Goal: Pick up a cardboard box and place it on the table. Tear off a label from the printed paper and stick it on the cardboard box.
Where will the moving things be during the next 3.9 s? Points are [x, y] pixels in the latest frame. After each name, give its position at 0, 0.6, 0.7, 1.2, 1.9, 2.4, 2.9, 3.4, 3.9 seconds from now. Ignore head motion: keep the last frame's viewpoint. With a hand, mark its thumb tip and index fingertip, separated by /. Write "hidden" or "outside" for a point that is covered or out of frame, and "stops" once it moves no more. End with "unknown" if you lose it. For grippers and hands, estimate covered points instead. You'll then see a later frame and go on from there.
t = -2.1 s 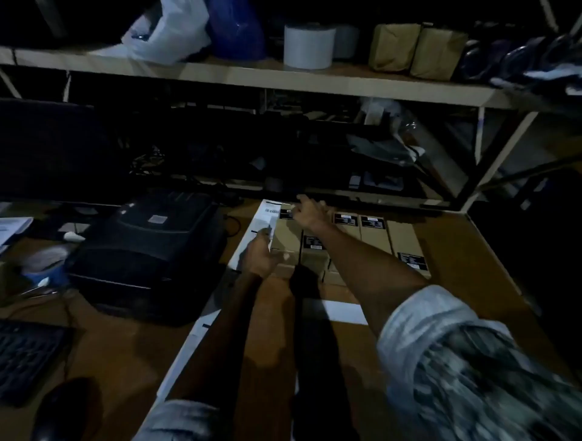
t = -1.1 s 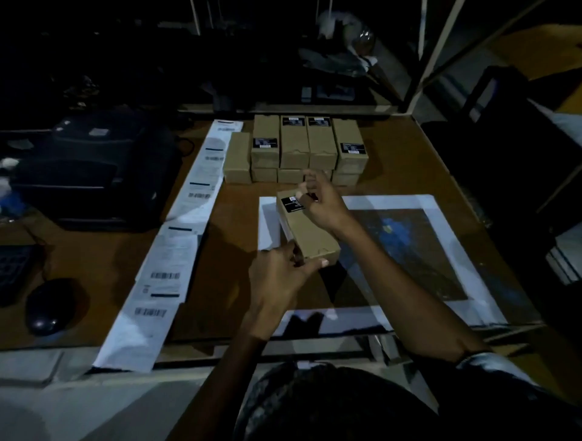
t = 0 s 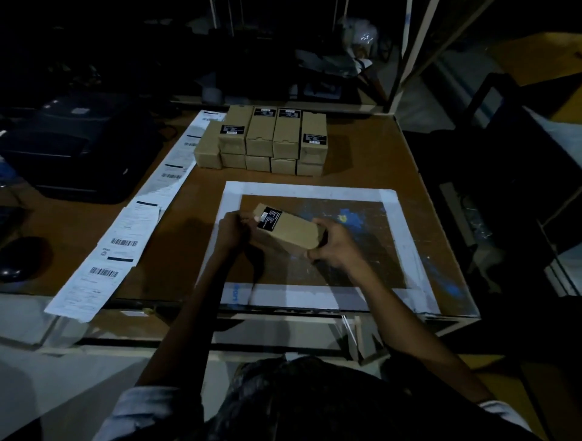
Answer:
small cardboard box with black sticker: [287, 230] [256, 220] stops
white barcode shipping label: [127, 235] [127, 235] [127, 235] [129, 231] [178, 193] [190, 207] [175, 202] [174, 212] [179, 214]
left hand: [259, 218]/[257, 227] [170, 219]/[170, 225] [136, 224]/[141, 224] [108, 230]/[111, 224] [143, 184]/[147, 182] [150, 180]/[158, 184] [159, 176]/[161, 180] [151, 176]/[158, 180] [149, 182]/[156, 186]
right hand: [306, 260]/[315, 226] [197, 224]/[203, 207] [162, 226]/[173, 212] [147, 215]/[153, 210] [204, 201]/[228, 183] [183, 184]/[192, 179] [174, 181]/[194, 142] [158, 186]/[161, 174] [157, 184]/[161, 176]

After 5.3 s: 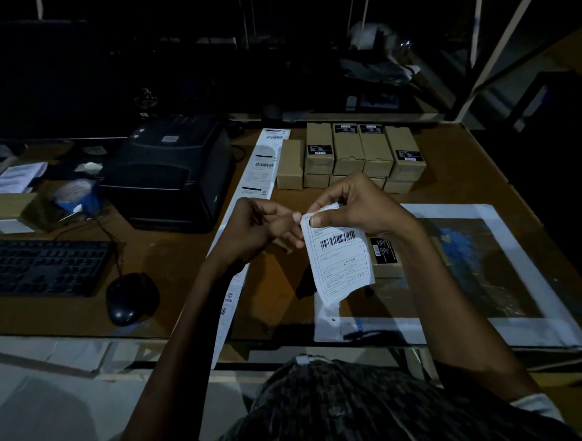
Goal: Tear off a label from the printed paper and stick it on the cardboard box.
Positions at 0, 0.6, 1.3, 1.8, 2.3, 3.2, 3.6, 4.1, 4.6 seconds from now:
white barcode shipping label: [338, 255] [317, 244] [342, 277] [352, 282] [355, 282] [357, 280] [354, 281] stops
left hand: [297, 215]/[298, 224] [295, 208]/[298, 227] [286, 215]/[293, 222] [299, 227]/[300, 234] [303, 233]/[303, 242] [305, 224]/[306, 237] [304, 225]/[305, 241] [302, 226]/[305, 241] [305, 222]/[309, 236]
right hand: [311, 221]/[308, 212] [306, 217]/[305, 206] [309, 224]/[304, 210] [311, 234]/[302, 205] [314, 233]/[302, 199] [316, 232]/[303, 194] stops

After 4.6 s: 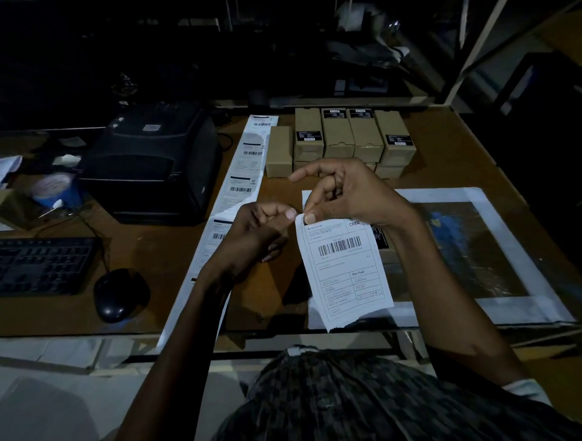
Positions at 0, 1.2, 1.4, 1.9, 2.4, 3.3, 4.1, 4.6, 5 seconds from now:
white barcode shipping label: [344, 269] [291, 235] [290, 238] [285, 234] [285, 234] [281, 234] [350, 214] [348, 251] [391, 235]
blank white label backing paper: hidden hidden hidden hidden hidden [268, 221] [274, 248] [278, 238] [278, 238]
left hand: [295, 210]/[299, 225] [276, 204]/[282, 212] [274, 207]/[278, 213] [271, 200]/[278, 213] [269, 197]/[271, 217] [249, 217]/[252, 221] [234, 228]/[237, 229] [307, 186]/[318, 205] [380, 208]/[373, 207]
right hand: [305, 219]/[293, 179] [286, 207]/[282, 199] [286, 209]/[282, 200] [279, 206]/[275, 200] [281, 200]/[277, 199] [311, 194]/[310, 198] [374, 162]/[379, 160] [338, 201]/[342, 167] [399, 189]/[440, 127]

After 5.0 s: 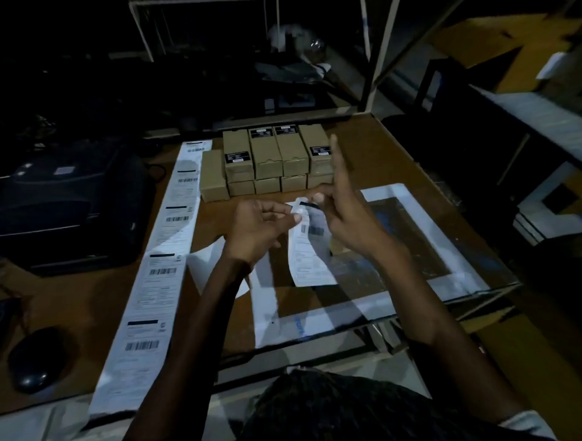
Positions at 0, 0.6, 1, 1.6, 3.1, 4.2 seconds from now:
white barcode shipping label: [311, 244] [339, 220] [356, 212] [331, 232] [343, 242] [344, 245]
left hand: [298, 219]/[293, 220] [319, 198]/[304, 223] [342, 191]/[336, 198] [325, 203]/[319, 206] [337, 214]/[329, 219] [337, 218]/[330, 221]
right hand: [310, 200]/[330, 141] [347, 237]/[350, 237] [359, 229]/[361, 231] [333, 251]/[341, 265] [349, 254]/[379, 254] [351, 256]/[381, 254]

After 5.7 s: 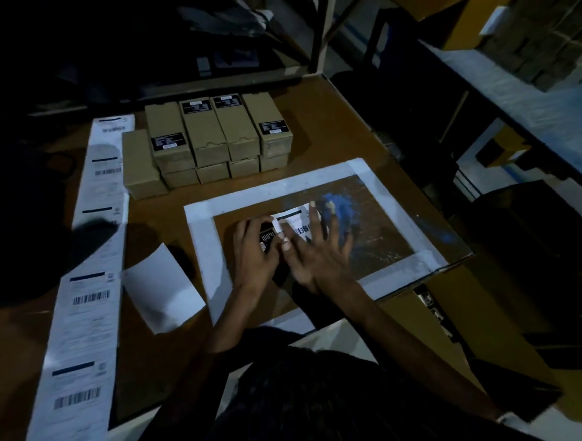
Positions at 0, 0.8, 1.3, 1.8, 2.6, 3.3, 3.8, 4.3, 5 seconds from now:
small cardboard box with black sticker: [286, 235] [294, 239] [295, 231] [293, 232] [293, 234] [287, 229] [285, 220] [283, 210] [284, 210]
white barcode shipping label: [296, 225] [303, 240] [307, 246] [305, 246] [310, 247] [300, 227] [296, 218] [290, 207] [293, 208]
left hand: [276, 238]/[273, 221] [282, 233]/[271, 216] [288, 221]/[284, 218] [271, 227]/[251, 224] [295, 242]/[283, 222] [287, 205]/[274, 218] [291, 207]/[278, 206] [287, 227]/[277, 194] [277, 216]/[272, 197]
right hand: [281, 242]/[282, 214] [307, 239]/[309, 209] [299, 219]/[293, 212] [305, 214]/[312, 220] [315, 225]/[302, 210] [305, 205]/[308, 223] [306, 212]/[301, 204] [303, 200]/[308, 176] [302, 214]/[314, 187]

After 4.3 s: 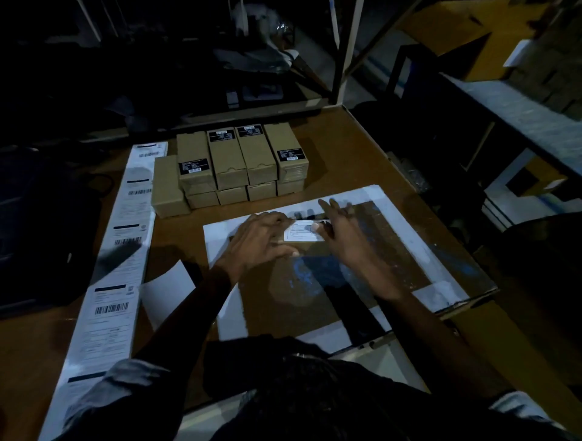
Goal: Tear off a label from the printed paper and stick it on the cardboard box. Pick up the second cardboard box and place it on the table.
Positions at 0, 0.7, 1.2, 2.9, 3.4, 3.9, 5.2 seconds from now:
small cardboard box with black sticker: [296, 233] [296, 234] [296, 234] [372, 218] [394, 212] stops
white barcode shipping label: [303, 231] [305, 231] [305, 232] [383, 225] [400, 218] stops
small cardboard box with black sticker: [195, 163] [195, 163] [195, 163] [195, 163] [195, 163] [195, 163] [182, 151]
left hand: [298, 250]/[291, 217] [289, 239]/[285, 220] [286, 244]/[286, 222] [341, 234]/[313, 202] [324, 257]/[313, 248] [236, 265]/[230, 274] [174, 195]/[163, 172]
right hand: [316, 225]/[321, 201] [313, 238]/[327, 212] [291, 246]/[300, 218] [382, 251]/[414, 224] [389, 240]/[437, 220] [274, 252]/[280, 224] [154, 114]/[170, 119]

